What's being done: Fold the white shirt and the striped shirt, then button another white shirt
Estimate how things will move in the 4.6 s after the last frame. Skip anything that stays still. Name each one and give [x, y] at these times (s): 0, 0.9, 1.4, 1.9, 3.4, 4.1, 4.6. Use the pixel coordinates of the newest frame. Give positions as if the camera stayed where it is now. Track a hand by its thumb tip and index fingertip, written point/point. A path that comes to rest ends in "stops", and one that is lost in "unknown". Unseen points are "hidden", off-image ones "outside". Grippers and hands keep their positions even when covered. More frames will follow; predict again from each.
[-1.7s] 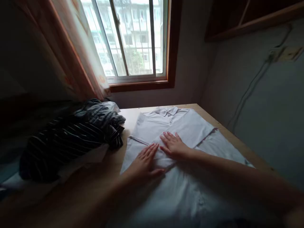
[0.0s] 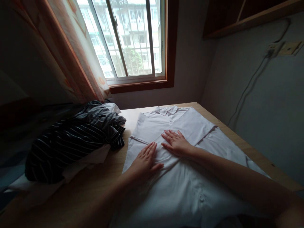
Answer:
white collared shirt: [183, 161] [183, 159] [183, 158] [184, 158] [177, 158] [176, 159] [174, 153]
right hand: [162, 145]/[162, 135] [183, 132]/[182, 126] [194, 126]/[193, 121] [198, 122]/[197, 118] [188, 110]/[192, 108] [191, 111]/[193, 109] [189, 107]/[192, 107]

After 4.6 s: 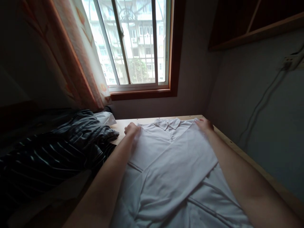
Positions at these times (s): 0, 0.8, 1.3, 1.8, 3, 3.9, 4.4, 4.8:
white collared shirt: [176, 181] [177, 172] [178, 167] [179, 177] [181, 181] [176, 187] stops
left hand: [142, 127]/[137, 126] [136, 105]/[135, 104] [126, 124]/[124, 123] [124, 172]/[123, 162] [119, 176]/[120, 167] [111, 207]/[120, 190] [111, 209]/[120, 193] [122, 225]/[133, 209]
right hand: [195, 121]/[198, 121] [198, 103]/[197, 102] [226, 121]/[224, 121] [244, 174]/[229, 158] [248, 164]/[240, 152] [245, 184]/[235, 177] [243, 185]/[236, 181] [250, 199]/[240, 186]

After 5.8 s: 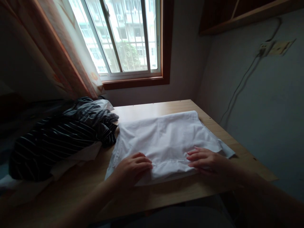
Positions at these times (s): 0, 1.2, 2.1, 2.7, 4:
left hand: [148, 168]/[153, 168] [166, 157]/[170, 147] [169, 161]/[169, 147] [169, 162]/[169, 147] [152, 142]/[148, 133]
right hand: [197, 168]/[189, 167] [170, 150]/[164, 142] [186, 144]/[186, 135] [196, 140]/[201, 131] unknown

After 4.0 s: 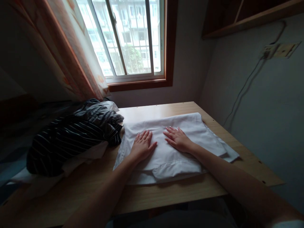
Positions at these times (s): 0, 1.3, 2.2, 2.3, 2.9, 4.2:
left hand: [156, 142]/[152, 133] [138, 136]/[135, 130] [151, 127]/[148, 122] [148, 126]/[143, 121] [143, 125]/[137, 122] [143, 126]/[136, 123]

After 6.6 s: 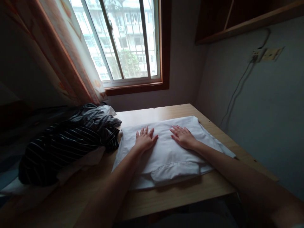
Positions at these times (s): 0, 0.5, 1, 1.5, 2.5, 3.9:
white collared shirt: [167, 151] [167, 151] [169, 151] [183, 143] [189, 119] [194, 121]
left hand: [157, 135]/[153, 129] [142, 146]/[142, 137] [141, 159]/[142, 149] [149, 131]/[152, 125] [143, 144]/[146, 136] [144, 145]/[146, 137]
right hand: [172, 136]/[170, 130] [186, 135]/[186, 128] [189, 137]/[189, 130] [194, 152]/[191, 142] [187, 122]/[189, 119] [180, 123]/[182, 119]

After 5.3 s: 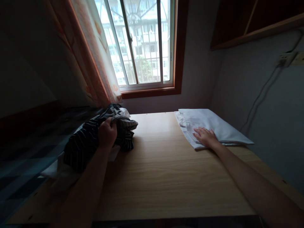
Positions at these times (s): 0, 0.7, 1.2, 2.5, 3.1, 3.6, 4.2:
black striped shirt: [97, 134] [149, 149] [153, 153] [155, 157] [156, 154] [171, 165] [165, 171]
left hand: [115, 121]/[116, 120] [178, 167]/[180, 162] [156, 140]/[151, 134] [151, 133]/[153, 137] [145, 130]/[145, 132] [152, 135]/[153, 137] [161, 136]/[160, 139]
right hand: [195, 134]/[194, 129] [193, 135]/[191, 133] [190, 137]/[184, 134] [183, 133]/[185, 133] [189, 129]/[192, 132] [199, 126]/[188, 124] [178, 148]/[174, 132]

